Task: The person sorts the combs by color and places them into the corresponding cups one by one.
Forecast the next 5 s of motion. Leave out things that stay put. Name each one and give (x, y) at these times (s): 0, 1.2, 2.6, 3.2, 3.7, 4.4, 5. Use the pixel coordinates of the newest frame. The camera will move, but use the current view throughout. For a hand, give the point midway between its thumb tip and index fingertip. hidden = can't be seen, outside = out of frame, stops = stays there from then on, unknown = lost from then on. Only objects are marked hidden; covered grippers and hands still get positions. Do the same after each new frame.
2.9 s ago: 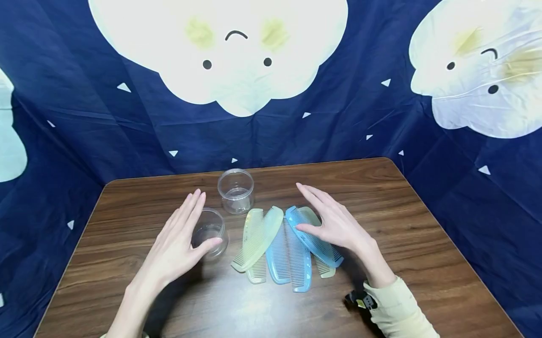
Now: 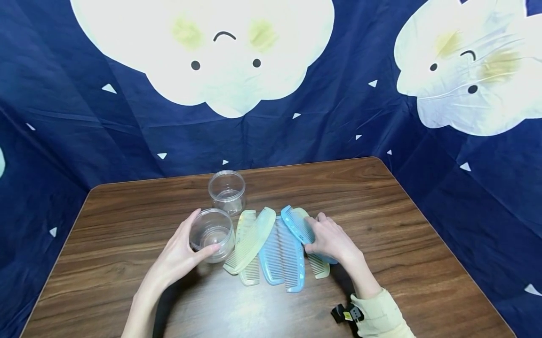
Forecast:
blue comb: (305, 235) (309, 209) (287, 180) (253, 175) (224, 183) (206, 198) (204, 209)
right hand: (300, 234) (303, 208) (280, 181) (246, 177) (216, 185) (198, 202) (196, 213)

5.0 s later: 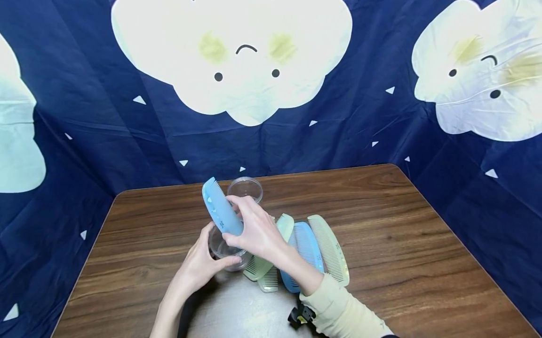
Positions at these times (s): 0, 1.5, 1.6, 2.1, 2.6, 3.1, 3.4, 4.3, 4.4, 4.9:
blue comb: (224, 213) (219, 232) stops
right hand: (217, 216) (217, 224) (219, 223) (228, 216) (242, 214) (260, 213) (268, 214) (288, 228) (290, 230) (294, 240)

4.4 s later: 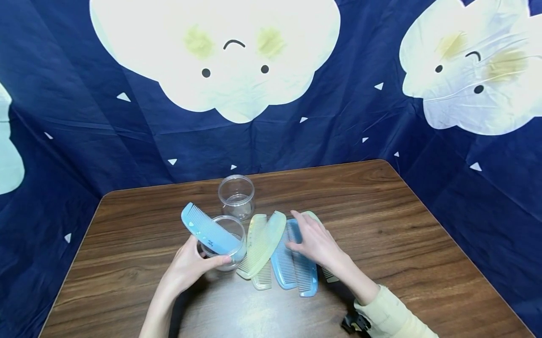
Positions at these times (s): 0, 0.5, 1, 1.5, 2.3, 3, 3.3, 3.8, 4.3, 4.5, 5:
blue comb: (305, 263) (305, 263) (304, 260) (304, 260) (305, 260) (306, 253) (305, 244) (297, 228) (279, 209) (270, 201) (240, 189)
right hand: (282, 228) (286, 238) (287, 240) (288, 242) (291, 242) (294, 225) (295, 216) (290, 202) (275, 185) (267, 180) (239, 172)

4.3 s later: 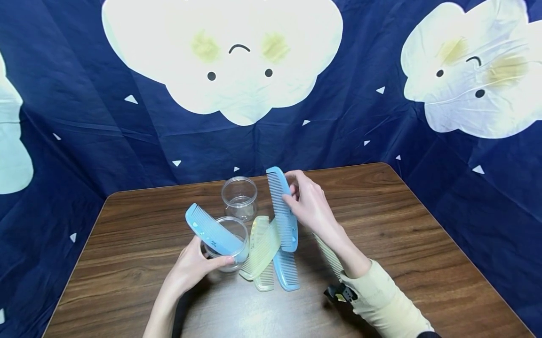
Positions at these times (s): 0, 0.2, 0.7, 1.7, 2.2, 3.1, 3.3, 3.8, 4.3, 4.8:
blue comb: (283, 209) (274, 202) (245, 190) (223, 211) (223, 218) (226, 224) stops
right hand: (278, 186) (271, 181) (243, 172) (220, 194) (219, 202) (242, 200) (248, 201) (259, 209) (267, 225) (273, 241)

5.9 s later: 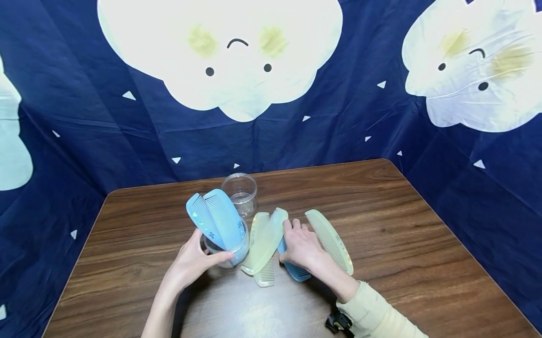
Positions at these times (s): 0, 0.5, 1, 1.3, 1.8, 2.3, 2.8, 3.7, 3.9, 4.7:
blue comb: (290, 256) (294, 249) (302, 235) (303, 229) (298, 214) (286, 196) (267, 182) (228, 193) (225, 197) (224, 215)
right hand: (278, 245) (282, 245) (292, 240) (295, 234) (291, 212) (280, 195) (262, 184) (225, 192) (221, 196) (219, 208)

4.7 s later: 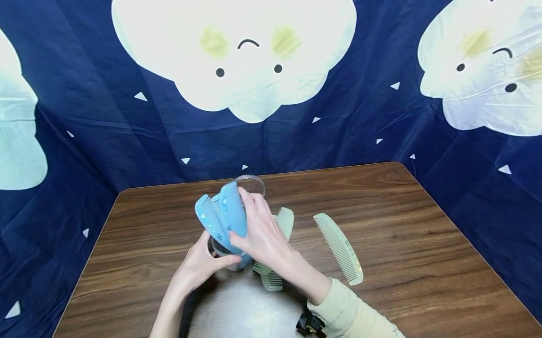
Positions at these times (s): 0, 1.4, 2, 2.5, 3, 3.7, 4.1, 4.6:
clear plastic cup: (231, 248) (232, 242) (223, 237) (217, 235) (213, 234) (208, 232) stops
left hand: (222, 237) (220, 236) (211, 232) (205, 229) (200, 228) (194, 227) (194, 226) (188, 222)
right hand: (228, 210) (275, 210) (299, 212) (313, 216) (322, 227) (325, 239) stops

